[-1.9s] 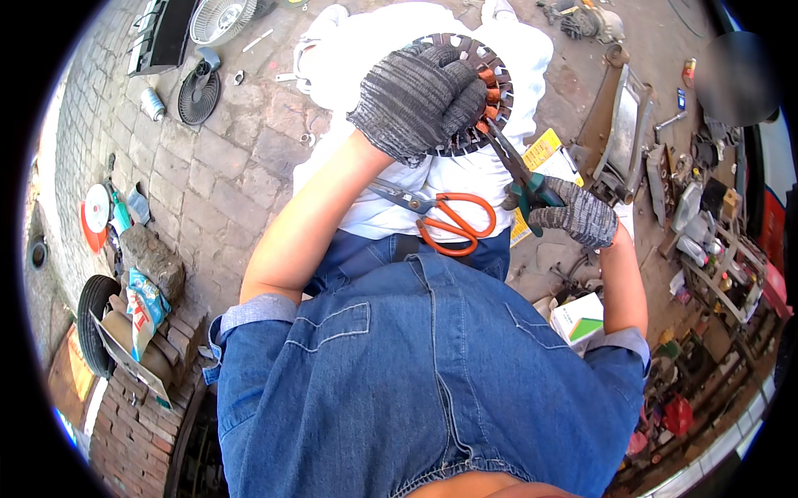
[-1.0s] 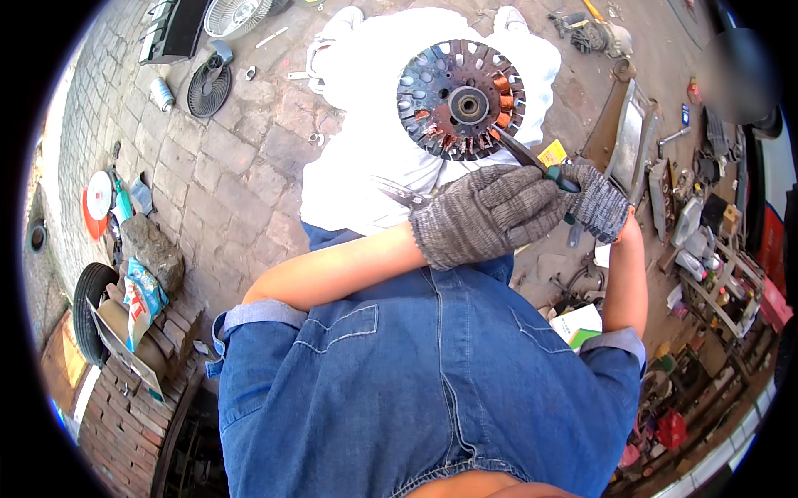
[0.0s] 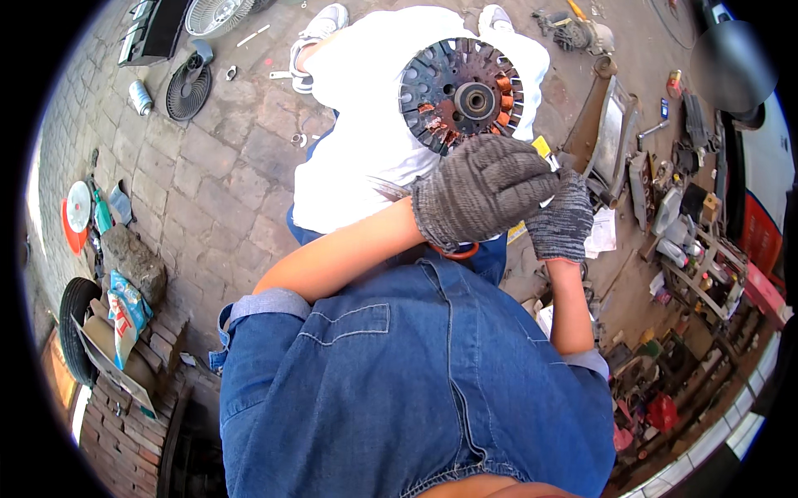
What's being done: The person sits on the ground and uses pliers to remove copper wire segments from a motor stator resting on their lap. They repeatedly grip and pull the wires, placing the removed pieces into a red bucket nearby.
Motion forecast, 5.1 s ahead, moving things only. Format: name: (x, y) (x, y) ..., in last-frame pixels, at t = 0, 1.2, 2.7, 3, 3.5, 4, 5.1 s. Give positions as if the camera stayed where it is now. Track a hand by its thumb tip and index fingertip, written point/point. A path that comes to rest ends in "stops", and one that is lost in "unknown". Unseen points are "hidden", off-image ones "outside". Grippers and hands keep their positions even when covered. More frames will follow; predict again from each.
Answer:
green-handled long-nose pliers: hidden (526, 184) (505, 182) (504, 184) (526, 212) (521, 197) (505, 192)
left hand: (527, 197)/(549, 174) (481, 113)/(463, 89) (455, 111)/(450, 96) (445, 115)/(445, 103) (430, 166)/(432, 149) (454, 205)/(465, 165) (461, 195)/(473, 155)
right hand: (532, 193)/(555, 172) (511, 221)/(533, 177) (521, 192)/(516, 197) (516, 194)/(511, 194) (544, 234)/(547, 232) (537, 231)/(540, 232) (509, 228)/(518, 228)

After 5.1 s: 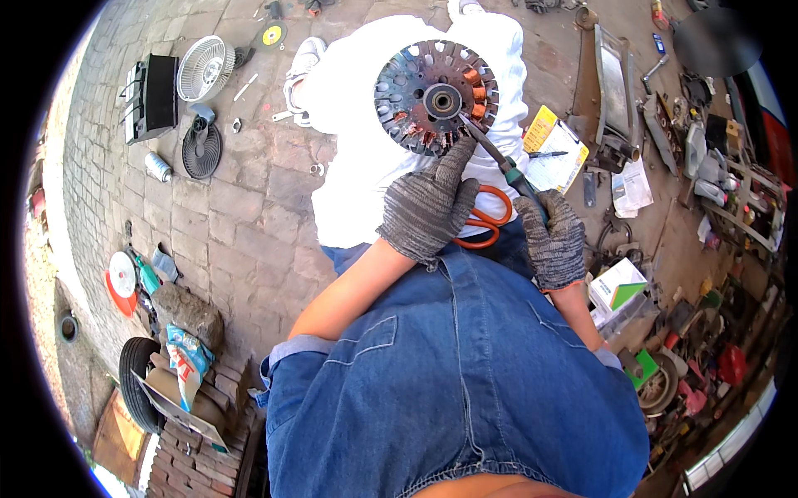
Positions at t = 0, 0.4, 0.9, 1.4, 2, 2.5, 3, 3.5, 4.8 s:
green-handled long-nose pliers: (509, 169) (524, 177) (529, 171) (555, 163) (569, 144) (551, 130) (543, 120) (536, 107) (529, 110)
left hand: (465, 184)/(465, 142) (461, 183)/(459, 141) (464, 184)/(463, 142) (552, 196)/(544, 191) (554, 142)/(571, 157) (567, 154)/(579, 157) (561, 151)/(573, 137) (546, 123)/(569, 136) (558, 124)/(571, 128)
right hand: (522, 204)/(532, 202) (540, 212)/(547, 210) (550, 201)/(556, 201) (600, 208)/(585, 191) (554, 225)/(615, 177) (607, 167)/(608, 131) (596, 149)/(604, 113) (576, 124)/(575, 84) (566, 175)/(548, 98)

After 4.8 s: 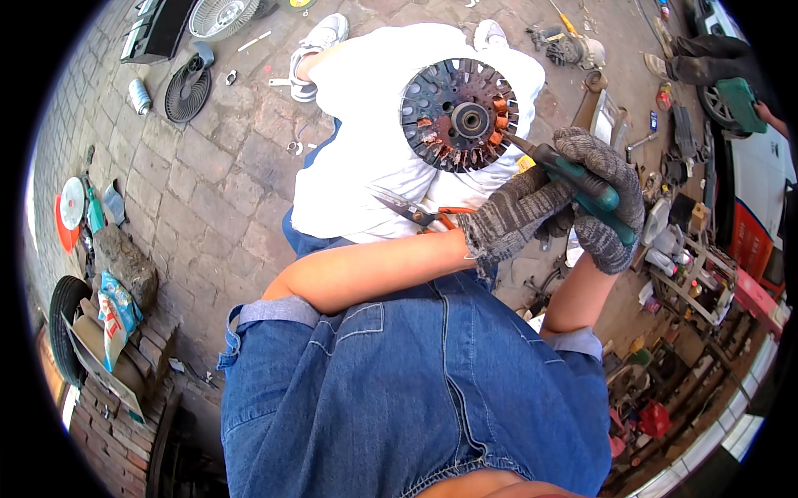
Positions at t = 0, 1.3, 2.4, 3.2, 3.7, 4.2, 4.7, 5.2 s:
green-handled long-nose pliers: (549, 159) (530, 164) (558, 170) (554, 155) (558, 153) (587, 159) (568, 160) (591, 151)
left hand: (566, 177)/(572, 183) (560, 216)/(570, 199) (523, 210)/(528, 200) (466, 135)/(468, 113) (474, 129)/(470, 99) (473, 133)/(471, 107) (466, 135)/(463, 95) (421, 110)/(420, 82)
right hand: (572, 226)/(576, 157) (571, 247)/(557, 219) (635, 213)/(615, 201) (611, 188)/(606, 169) (618, 191)/(619, 173) (655, 205)/(653, 182) (621, 209)/(625, 179) (659, 220)/(664, 184)

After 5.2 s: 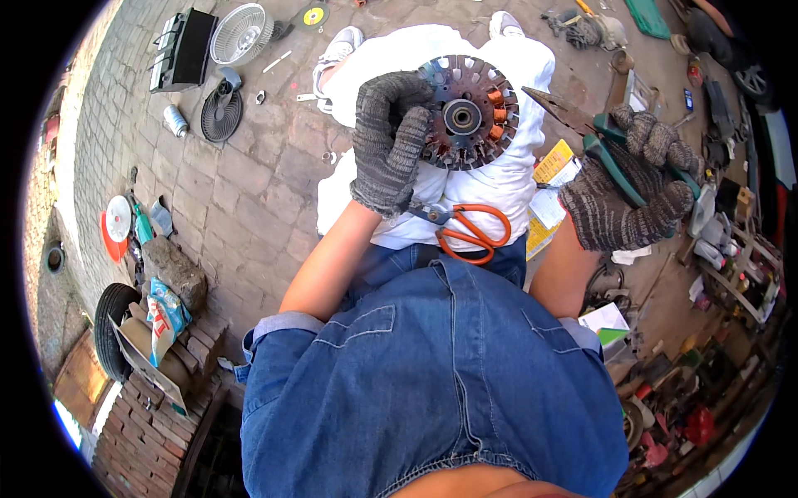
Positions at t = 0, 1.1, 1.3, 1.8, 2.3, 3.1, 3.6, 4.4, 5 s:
round motor stator with copper coils: (460, 112) (466, 113) (463, 112) (463, 114) (462, 112) (457, 107) (482, 114) (471, 118) (471, 118)
green-handled long-nose pliers: (592, 131) (566, 94) (554, 92) (584, 186) (541, 214) (500, 238) (515, 227) (523, 233) (517, 255)
yellow board with clipboard and pen: (549, 194) (549, 194) (549, 194) (549, 194) (549, 194) (578, 236) (580, 223) (588, 224) (585, 229)
left hand: (419, 113)/(415, 86) (479, 141)/(464, 94) (475, 138)/(462, 93) (428, 117)/(434, 94) (450, 144)/(437, 95) (455, 124)/(457, 87) (480, 126)/(478, 89) (556, 189)/(540, 191) (545, 180)/(531, 181)
right hand: (678, 202)/(679, 158) (663, 84)/(636, 72) (649, 83)/(622, 73) (595, 150)/(600, 155) (501, 219)/(512, 219) (509, 209)/(521, 213) (522, 191)/(528, 196) (525, 201)/(530, 192) (540, 233)/(536, 235)

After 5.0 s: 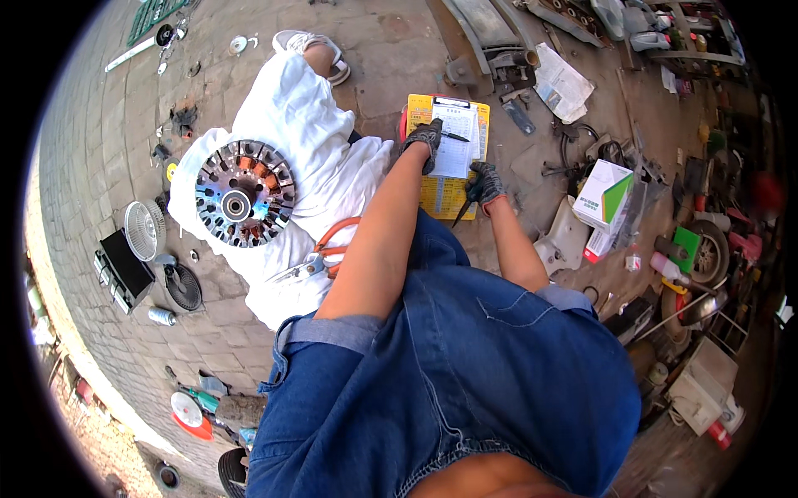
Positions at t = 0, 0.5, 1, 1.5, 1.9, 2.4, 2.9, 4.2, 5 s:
green-handled long-nose pliers: (471, 197) (477, 182) (489, 197) (489, 194) (499, 150) (504, 110) (508, 99) (505, 152) hidden
yellow board with clipboard and pen: (446, 154) (453, 145) (490, 150) (493, 149) (515, 101) (517, 66) (519, 52) (504, 59) (504, 59)
left hand: (435, 118)/(430, 127) (410, 118)/(411, 128) (436, 127)/(441, 124) (441, 113)/(426, 107) (435, 103)/(417, 93) (471, 141)/(469, 130) (391, 202)/(404, 185) (277, 249)/(264, 223) (267, 183)/(237, 174)
right hand: (474, 163)/(473, 167) (493, 144)/(487, 148) (511, 161)/(504, 166) (513, 159)/(507, 159) (535, 121)/(526, 122) (535, 88)/(523, 89) (542, 71)/(527, 73) (528, 121)/(523, 128) (423, 189)/(428, 184)

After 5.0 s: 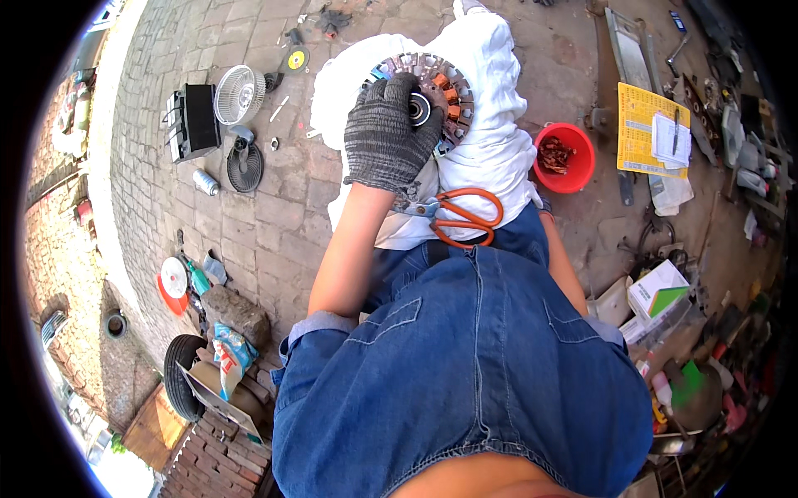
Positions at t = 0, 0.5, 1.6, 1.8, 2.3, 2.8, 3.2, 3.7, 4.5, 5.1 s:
round motor stator with copper coils: (420, 105) (419, 124) (414, 122) (399, 128) (396, 130) (397, 131) (397, 129) (401, 126) (399, 117) (407, 104)
orange-handled scissors: (439, 213) (439, 213) (439, 213) (439, 213) (439, 213) (439, 213) (439, 213) (427, 220) (439, 218) (473, 236)
yellow board with clipboard and pen: (653, 132) (653, 132) (680, 99) (659, 33) outside outside hidden hidden hidden hidden
left hand: (438, 109)/(415, 82) (426, 130)/(421, 108) (429, 138)/(419, 113) (414, 140)/(403, 117) (417, 149)/(403, 124) (419, 149)/(402, 126) (419, 153)/(404, 124) (421, 140)/(406, 112) (393, 128)/(422, 90) (398, 106)/(425, 79)
right hand: (518, 202)/(524, 200) (551, 163)/(551, 163) (674, 129)/(661, 143) (669, 70)/(653, 76) outside outside (626, 1)/(615, 6) (446, 237)/(445, 211) (460, 235)/(455, 201) (484, 238)/(487, 206)

